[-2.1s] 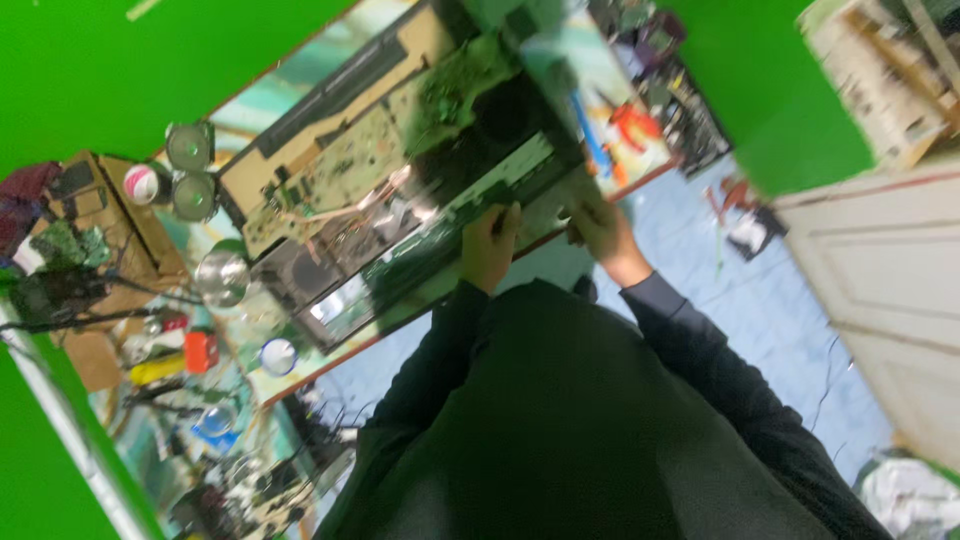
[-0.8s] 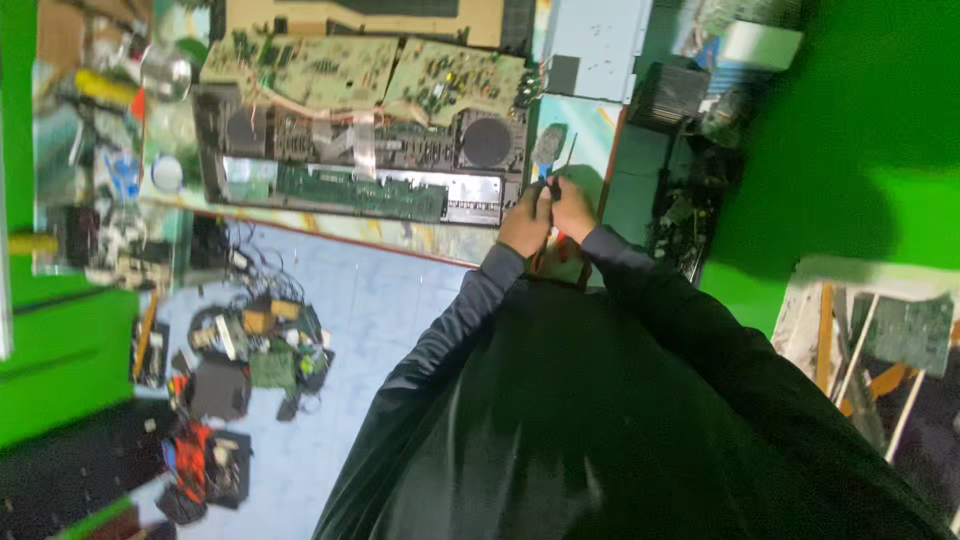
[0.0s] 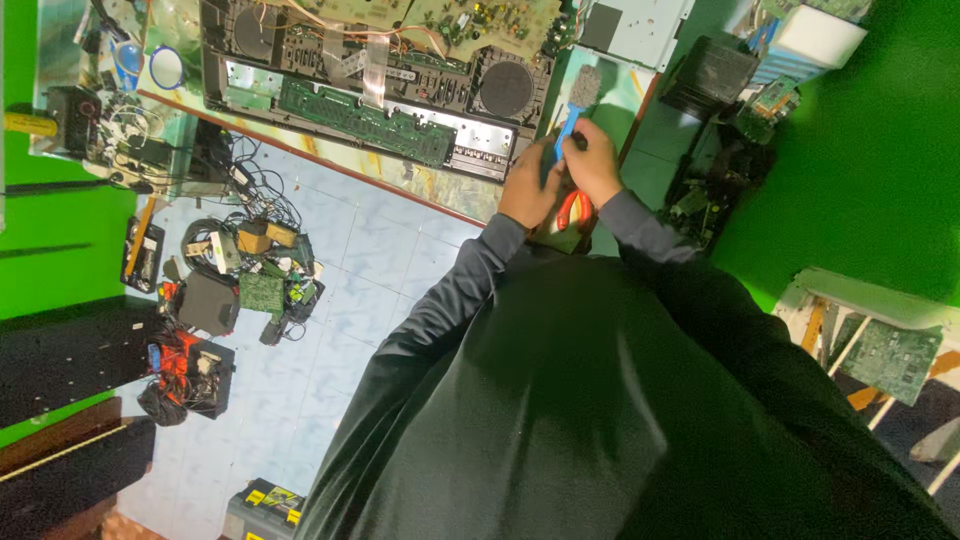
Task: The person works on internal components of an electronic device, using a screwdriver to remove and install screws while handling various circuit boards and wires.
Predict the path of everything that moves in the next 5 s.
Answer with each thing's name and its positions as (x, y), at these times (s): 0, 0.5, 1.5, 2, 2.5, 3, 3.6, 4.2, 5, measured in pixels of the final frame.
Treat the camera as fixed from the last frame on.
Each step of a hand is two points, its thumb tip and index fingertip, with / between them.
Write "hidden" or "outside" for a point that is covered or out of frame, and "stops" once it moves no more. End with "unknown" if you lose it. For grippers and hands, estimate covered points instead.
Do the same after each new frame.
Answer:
blue cleaning brush: (567, 129) (544, 148) (364, 180) (329, 105) (338, 91) (351, 96) (348, 105) (346, 97) (310, 84)
long narrow green circuit board: (365, 120) (365, 120) (365, 120) (365, 120) (365, 120) (365, 120) (380, 84) (372, 80) (386, 88)
left hand: (559, 165)/(551, 136) (533, 191)/(538, 159) (358, 216)/(372, 204) (280, 103)/(281, 86) (326, 96)/(331, 53) (321, 99)/(333, 57) (303, 63)/(325, 28) outside/(333, 29) (321, 38)/(349, 62)
right hand: (564, 140)/(561, 131) (541, 165)/(533, 150) (334, 155)/(345, 147) (305, 107)/(321, 93) (317, 82)/(341, 72) (329, 86)/(342, 88) (348, 80)/(353, 83) (335, 69)/(351, 70) (295, 68)/(322, 39)

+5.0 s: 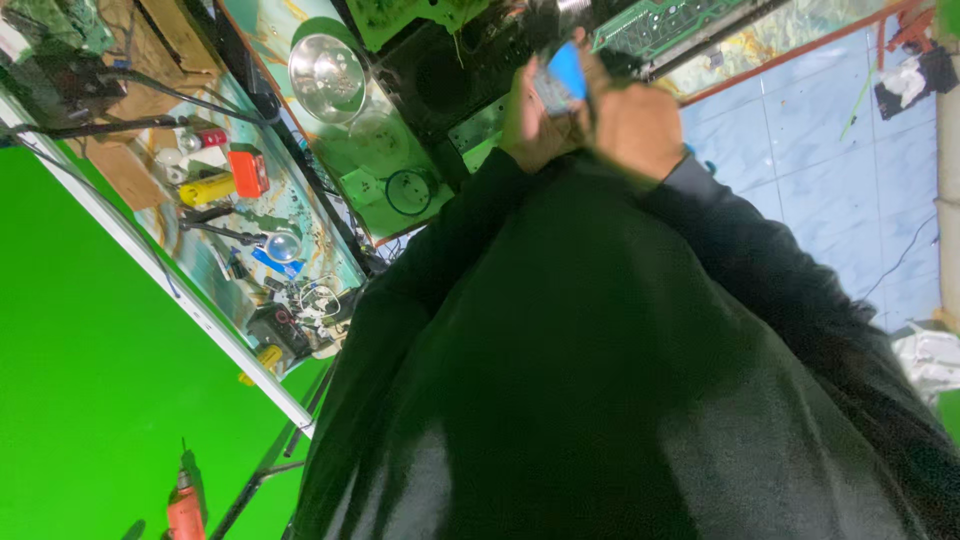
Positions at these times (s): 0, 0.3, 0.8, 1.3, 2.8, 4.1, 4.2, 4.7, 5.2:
blue cleaning brush: (607, 102) (621, 95) (600, 114) (620, 114) (628, 85) (619, 86) (639, 81) (597, 115) (655, 77)
left hand: (541, 59)/(586, 51) (543, 54)/(590, 53) (535, 49)/(583, 41) (522, 57)/(568, 42) (528, 54)/(574, 43) (499, 60)/(546, 42) (498, 58)/(545, 39) (509, 66)/(547, 55) (505, 67)/(546, 52)
right hand: (583, 102)/(595, 39) (602, 112)/(623, 93) (589, 108)/(607, 117) (604, 113)/(621, 122) (587, 104)/(614, 108) (593, 95)/(616, 113) (596, 91)/(621, 109) (595, 110)/(605, 115) (611, 94)/(634, 102)

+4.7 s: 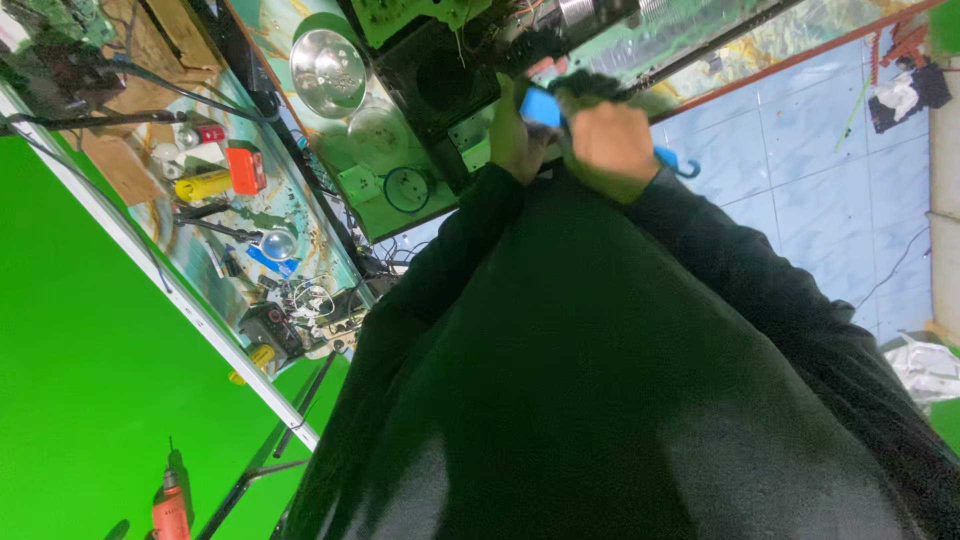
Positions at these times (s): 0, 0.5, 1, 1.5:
blue cleaning brush: (591, 129) (648, 93) (587, 135) (633, 86)
right hand: (589, 125)/(599, 129) (605, 109)/(627, 117) (585, 127)/(599, 135) (592, 109)/(616, 101)

